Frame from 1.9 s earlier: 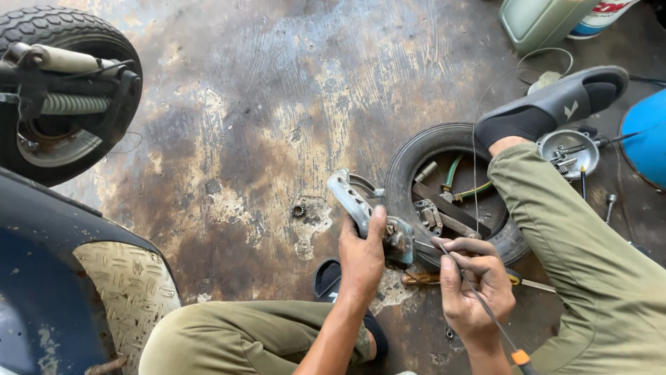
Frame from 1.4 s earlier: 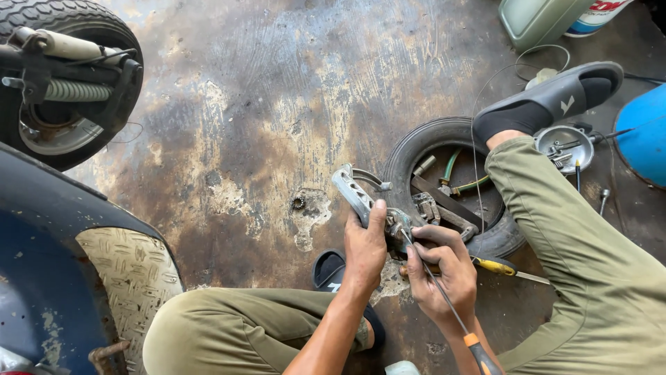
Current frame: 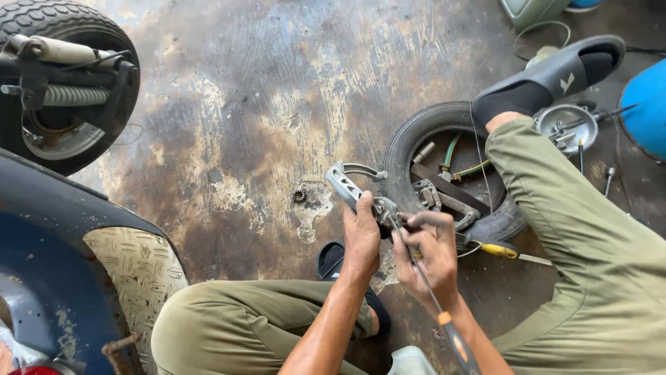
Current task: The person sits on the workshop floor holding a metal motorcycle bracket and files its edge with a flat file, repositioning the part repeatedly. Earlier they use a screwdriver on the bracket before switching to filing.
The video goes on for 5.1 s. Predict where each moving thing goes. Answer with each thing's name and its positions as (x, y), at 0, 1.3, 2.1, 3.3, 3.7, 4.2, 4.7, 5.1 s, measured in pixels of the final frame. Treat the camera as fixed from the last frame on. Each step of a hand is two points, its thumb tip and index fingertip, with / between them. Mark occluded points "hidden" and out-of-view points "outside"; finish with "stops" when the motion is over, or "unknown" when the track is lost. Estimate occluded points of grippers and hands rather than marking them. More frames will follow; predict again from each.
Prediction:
silver metal bracket with curved arm and cable: (366, 200) (367, 201) (369, 196) (346, 198) (344, 196) (341, 196) (354, 197) (354, 198)
orange and black screwdriver: (438, 306) (488, 309) (479, 286) (390, 257) stops
flat file with yellow and black handle: (468, 243) (468, 243) (468, 243) (458, 257) (446, 266) (409, 293) (406, 267) (408, 266)
left hand: (365, 197)/(372, 197) (358, 193)/(376, 194) (356, 182)/(378, 188) (334, 179)/(341, 187) (333, 179)/(342, 185) (343, 190)/(342, 183) (369, 189)/(354, 193) (373, 191)/(352, 187)
right hand: (394, 237)/(404, 245) (440, 233)/(449, 245) (432, 229)/(439, 231) (444, 248)/(445, 234) (440, 252)/(437, 246) (422, 265)/(417, 249) (406, 246)/(406, 207) (399, 250)/(398, 215)

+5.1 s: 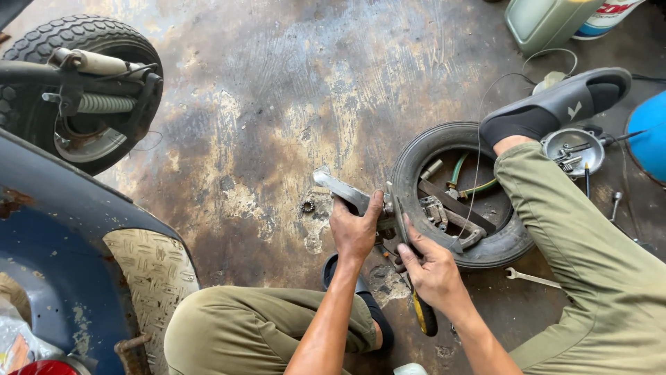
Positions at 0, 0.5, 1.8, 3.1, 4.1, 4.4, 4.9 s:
flat file with yellow and black handle: (410, 258) (412, 261) (410, 261) (411, 264) (435, 249) (409, 264) (409, 257)
left hand: (380, 196)/(361, 193) (380, 194)/(365, 197) (382, 197)/(364, 200) (384, 198)/(364, 198) (368, 200)/(371, 194) (366, 198)/(367, 196) (382, 196)/(367, 204)
right hand: (403, 253)/(403, 220) (404, 250)/(403, 218) (403, 251)/(403, 221) (403, 254)/(404, 219) (430, 247)/(439, 205) (401, 264)/(404, 238) (406, 248)/(403, 235)

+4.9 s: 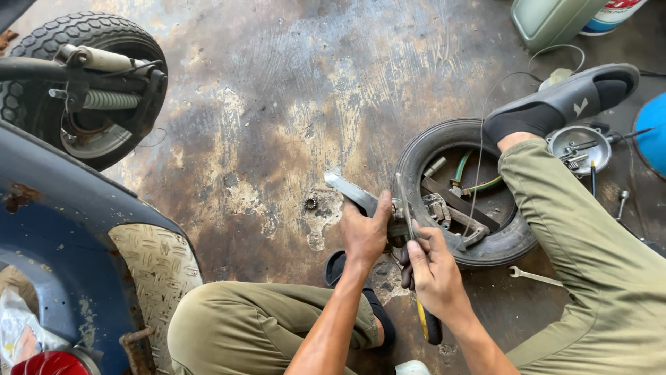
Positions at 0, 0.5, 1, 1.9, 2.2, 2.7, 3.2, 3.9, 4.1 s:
silver metal bracket with curved arm and cable: (369, 205) (365, 203) (364, 199) (370, 202) (376, 204) (368, 201) (359, 206) (353, 209) (360, 212)
flat file with yellow and black handle: (415, 257) (416, 263) (419, 269) (416, 268) (430, 256) (440, 250) (398, 268) (395, 263) (391, 254)
left hand: (389, 196)/(373, 204) (384, 195)/(369, 205) (385, 191)/(368, 200) (390, 194)/(371, 198) (395, 203)/(383, 197) (376, 198)/(377, 194) (357, 193)/(359, 200) (349, 198)/(350, 207) (357, 199)/(362, 215)
right hand: (412, 248)/(409, 235) (410, 252)/(405, 237) (414, 259)/(409, 242) (412, 261)/(409, 244) (431, 246)/(429, 227) (438, 246)/(447, 220) (397, 282)/(394, 259) (393, 274)/(388, 256) (389, 265)/(384, 244)

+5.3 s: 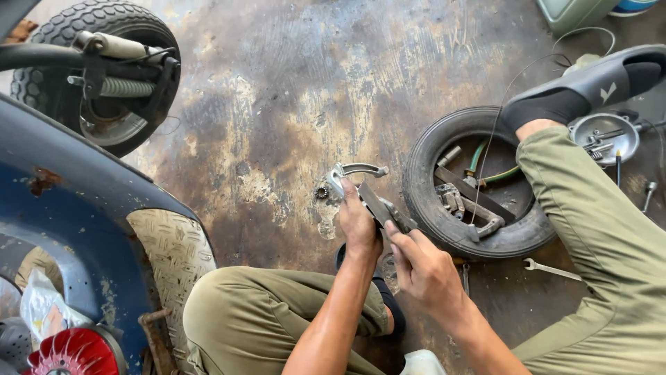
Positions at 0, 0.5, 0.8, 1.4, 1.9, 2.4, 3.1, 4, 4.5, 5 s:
silver metal bracket with curved arm and cable: (366, 200) (355, 196) (359, 196) (361, 199) (368, 200) (376, 188) stops
flat file with yellow and black handle: (401, 240) (415, 264) (441, 252) (438, 246) (443, 244) (438, 238) (430, 244) (428, 249) (429, 247) (425, 243)
left hand: (341, 185)/(369, 193) (330, 179)/(350, 184) (328, 181)/(353, 183) (331, 180)/(355, 186) (343, 180)/(362, 180) (372, 176)/(376, 189) (382, 178)/(377, 195) (375, 176)/(364, 183) (378, 176)/(367, 183) (380, 179)/(364, 184)
right hand: (396, 248)/(387, 227) (415, 278)/(400, 253) (435, 257)/(443, 227) (434, 262)/(438, 215) (437, 262)/(445, 214) (430, 257)/(435, 211) (424, 248)/(422, 214) (425, 257)/(420, 225) (423, 252)/(418, 216) (418, 242)/(415, 210)

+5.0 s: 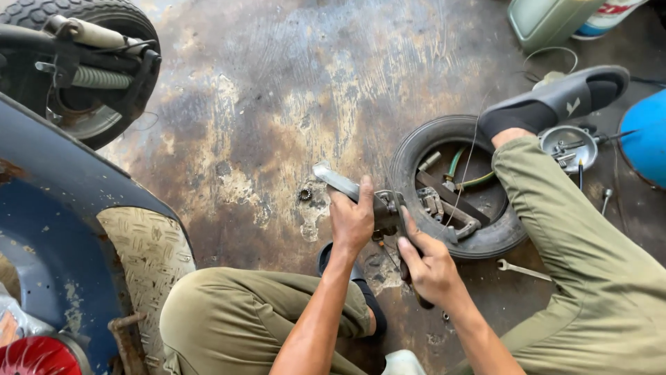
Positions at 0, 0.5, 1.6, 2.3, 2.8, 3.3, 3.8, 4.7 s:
flat file with yellow and black handle: (409, 248) (400, 245) (406, 258) (404, 258) (434, 229) (389, 238) (440, 232) (429, 237)
left hand: (367, 182)/(351, 186) (352, 176)/(350, 185) (363, 183)/(352, 186) (362, 184)/(350, 185) (358, 183)/(367, 194) (360, 185)/(368, 191) (345, 183)/(360, 191) (351, 180)/(354, 189)
right hand: (403, 247)/(400, 215) (398, 265)/(397, 229) (402, 262)/(402, 226) (399, 260)/(400, 224) (429, 252)/(436, 209) (389, 254)/(390, 205) (425, 249)/(434, 218) (416, 257)/(417, 230)

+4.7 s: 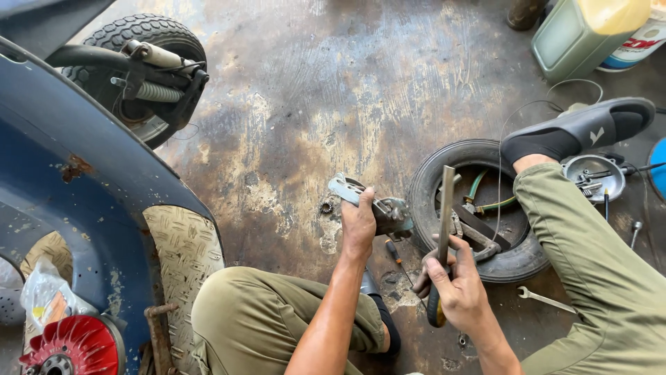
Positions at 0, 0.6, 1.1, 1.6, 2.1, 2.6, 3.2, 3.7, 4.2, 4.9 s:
silver metal bracket with curved arm and cable: (371, 206) (385, 205) (383, 200) (378, 198) (395, 202) (405, 193) (405, 191) (388, 189) (388, 188) (393, 193)
flat file with yellow and black handle: (443, 246) (445, 242) (429, 243) (426, 249) (434, 243) (442, 239) (442, 238) (432, 233) (432, 242) (431, 239)
left hand: (369, 190)/(372, 199) (388, 198)/(381, 197) (388, 193)/(367, 167) (387, 192)/(378, 186) (403, 201)/(384, 186) (413, 207)/(401, 186) (415, 202)/(395, 179) (399, 186)/(399, 189) (399, 185)/(398, 192) (406, 192)/(406, 197)
right hand: (431, 265)/(432, 238) (437, 271)/(445, 230) (426, 270)/(428, 231) (426, 272)/(424, 236) (432, 259)/(431, 228) (439, 259)/(442, 227) (437, 258)/(440, 224) (429, 259)/(431, 220) (430, 259)/(433, 223) (426, 253)/(433, 214)

